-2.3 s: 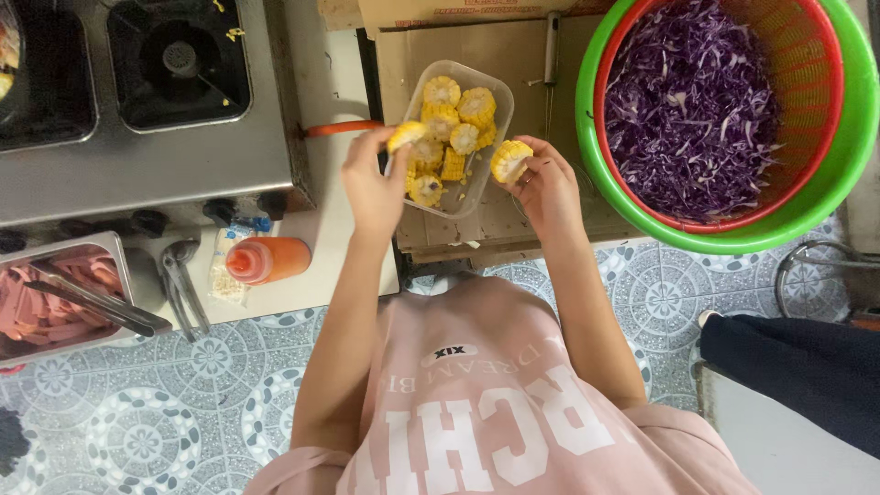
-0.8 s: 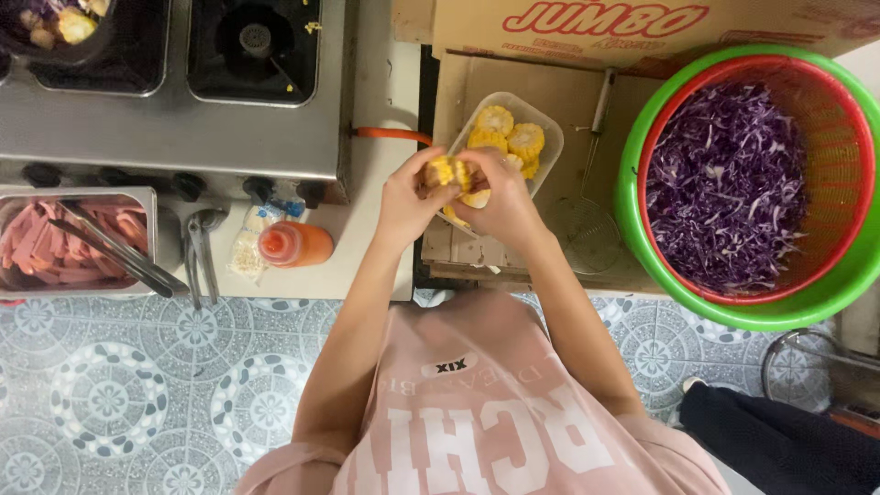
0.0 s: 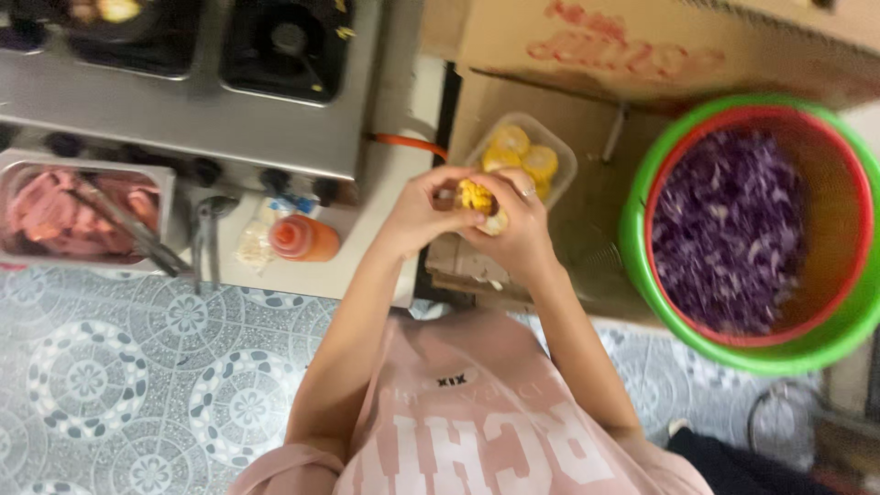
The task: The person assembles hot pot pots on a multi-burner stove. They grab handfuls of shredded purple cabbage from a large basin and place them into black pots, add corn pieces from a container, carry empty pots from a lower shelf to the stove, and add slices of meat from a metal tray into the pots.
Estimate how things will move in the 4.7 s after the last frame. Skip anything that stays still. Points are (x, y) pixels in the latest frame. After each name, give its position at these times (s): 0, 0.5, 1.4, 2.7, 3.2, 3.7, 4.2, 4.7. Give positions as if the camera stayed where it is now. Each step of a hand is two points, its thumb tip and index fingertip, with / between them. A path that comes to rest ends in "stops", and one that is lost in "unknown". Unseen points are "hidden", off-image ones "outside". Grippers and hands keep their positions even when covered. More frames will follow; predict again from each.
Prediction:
yellow corn cob piece: (474, 195) (304, 76) (172, 45) (90, 15) stops
yellow corn cob piece: (494, 220) (438, 132) (314, 135) (346, 181) (419, 208) (408, 188) (193, 27) outside
yellow corn cob piece: hidden hidden hidden hidden (499, 248) (513, 195) outside outside
left hand: (479, 220)/(478, 178) (322, 102)/(294, 55) (158, 44)/(156, 37) (356, 199)/(353, 152) (418, 213)/(417, 180) (404, 196)/(400, 173) (186, 35)/(172, 14) outside
right hand: (463, 219)/(473, 176) (433, 143)/(445, 102) (314, 147)/(323, 103) (524, 230)/(526, 222) (506, 264)/(501, 247) (498, 233)/(516, 218) (319, 23)/(331, 3) outside

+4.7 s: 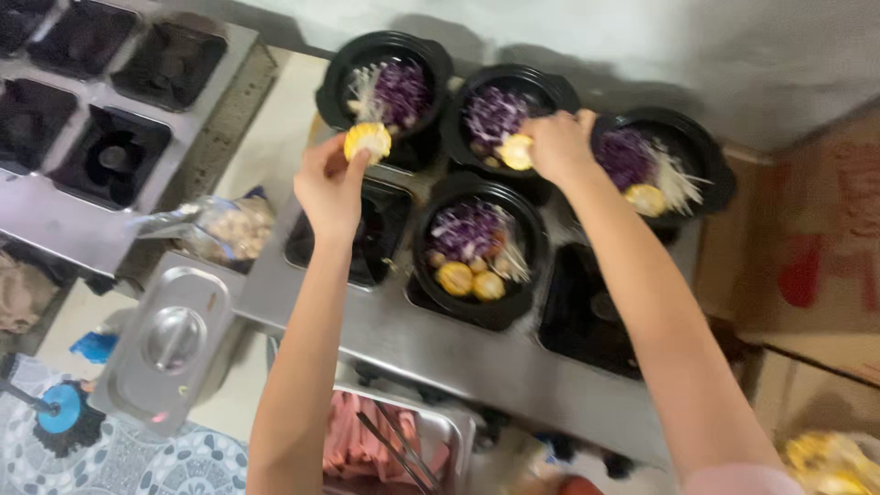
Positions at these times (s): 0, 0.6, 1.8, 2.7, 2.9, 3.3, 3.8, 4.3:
yellow corn cob piece: (367, 142) (400, 122) hidden hidden hidden hidden hidden hidden
yellow corn cob piece: (517, 151) (507, 150) (529, 338) hidden hidden hidden hidden hidden
left hand: (364, 152)/(347, 137) (395, 116)/(392, 103) outside outside outside outside outside outside
right hand: (530, 145)/(520, 140) (535, 165)/(528, 150) outside outside outside outside outside outside

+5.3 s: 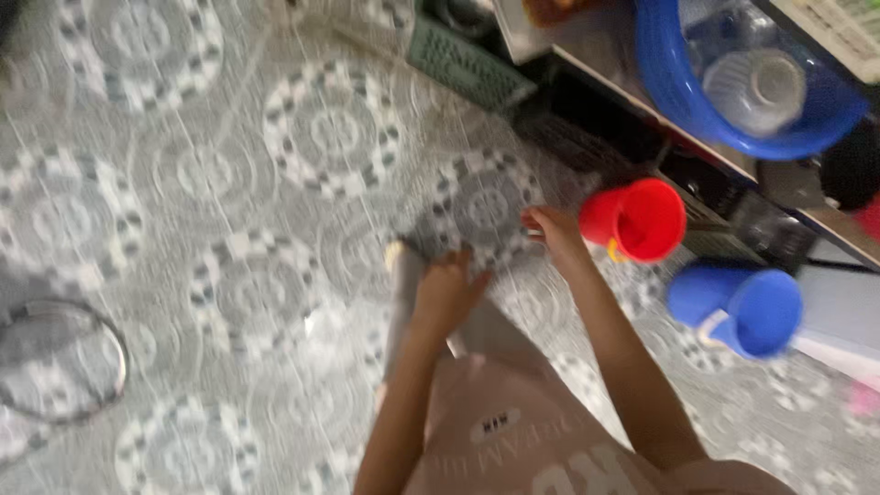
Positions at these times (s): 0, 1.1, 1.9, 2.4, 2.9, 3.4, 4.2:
black two-handled pot: hidden hidden hidden (562, 158) (506, 172) (511, 185) (521, 185)
left hand: (487, 275)/(467, 250) (513, 200)/(507, 189) (512, 202)/(509, 196) (528, 190)/(528, 173) (498, 198)/(480, 171) (502, 207)/(485, 179) (507, 206)/(497, 178)
right hand: (533, 212)/(523, 216) (551, 117)/(575, 115) (555, 118)/(582, 107) (555, 193)/(561, 190) (578, 129)/(580, 125) (583, 152)/(560, 129) (612, 165)/(631, 151)

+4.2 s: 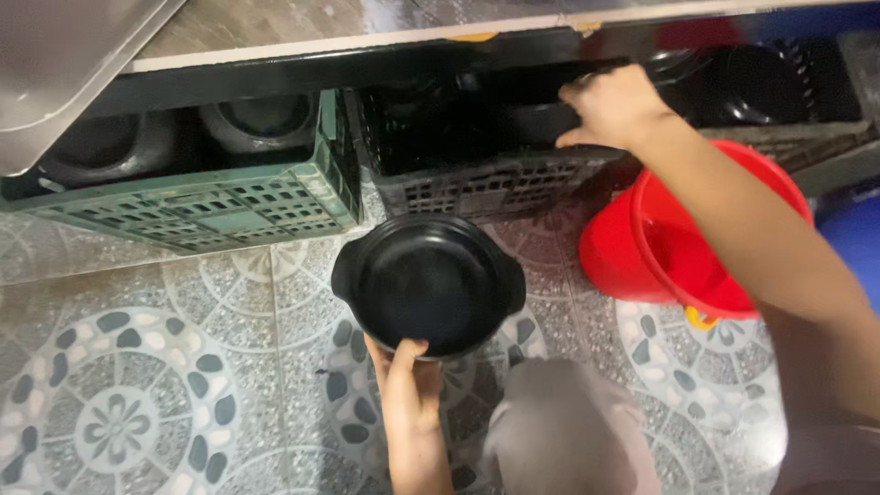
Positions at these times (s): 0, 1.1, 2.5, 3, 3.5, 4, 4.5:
left hand: (422, 345)/(380, 301) outside unknown
right hand: (563, 142)/(576, 100) outside unknown

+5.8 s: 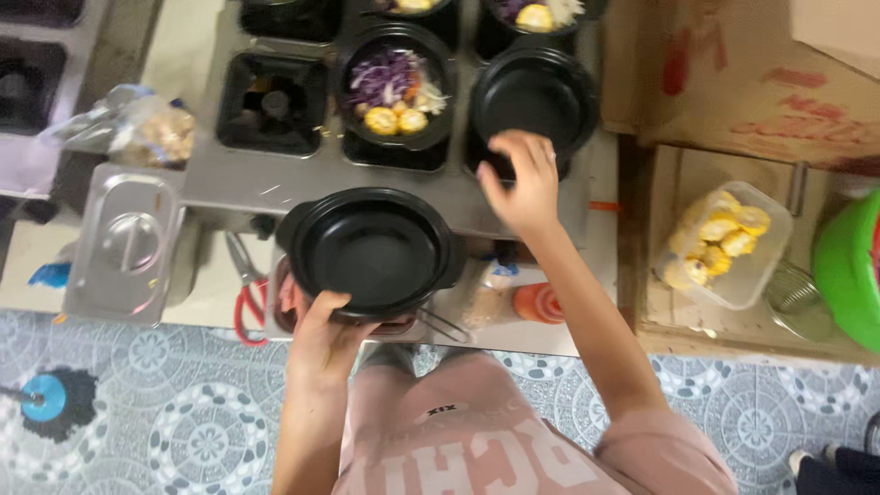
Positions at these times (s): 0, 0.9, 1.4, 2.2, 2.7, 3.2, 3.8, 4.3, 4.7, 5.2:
black two-handled pot: (370, 253) (255, 99) (264, 82) (255, 72) stops
handful of small meatballs: hidden hidden hidden hidden hidden hidden hidden (179, 147) (159, 146) (271, 65)
left hand: (344, 298)/(335, 262) (206, 197)/(224, 187) (219, 217)/(238, 213) (281, 236)/(292, 231) (150, 200)/(146, 190) (134, 205)/(119, 189) (142, 209)/(130, 195) (145, 217)/(138, 205) (143, 214)/(137, 201) (190, 202)/(187, 185)
right hand: (481, 173)/(490, 148) (290, 175)/(282, 159) (290, 152)/(280, 137) (266, 189)/(261, 169) (119, 129)/(114, 128) (166, 140)/(156, 126) (165, 159)/(181, 118) (165, 153)/(182, 135) (155, 153)/(150, 138) (260, 84)/(267, 78)

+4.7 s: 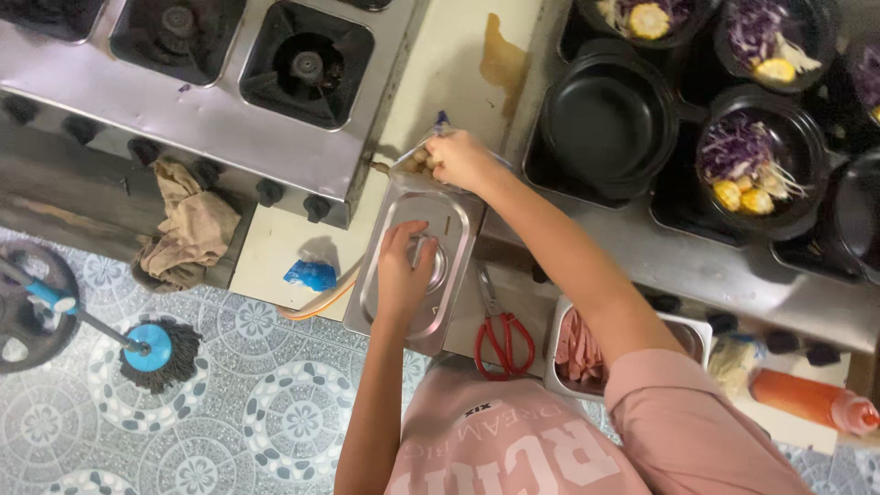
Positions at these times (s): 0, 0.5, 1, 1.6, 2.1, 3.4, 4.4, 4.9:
handful of small meatballs: (432, 162) (617, 116) (632, 138) (622, 127) (603, 149) stops
handful of small meatballs: hidden hidden hidden hidden hidden hidden outside (857, 248)
left hand: (431, 240)/(423, 225) (506, 247)/(501, 227) (538, 261)/(533, 243) (551, 267)/(544, 249) (544, 267)/(537, 248) (459, 268)/(455, 252) (713, 341)/(707, 321) (765, 367)/(760, 346)
right hand: (427, 168)/(425, 151) (591, 131)/(594, 124) (616, 120)/(600, 102) (604, 95)/(602, 87) (557, 105)/(553, 113) (405, 164)/(401, 158) (863, 233)/(857, 232) (845, 221)/(834, 204)

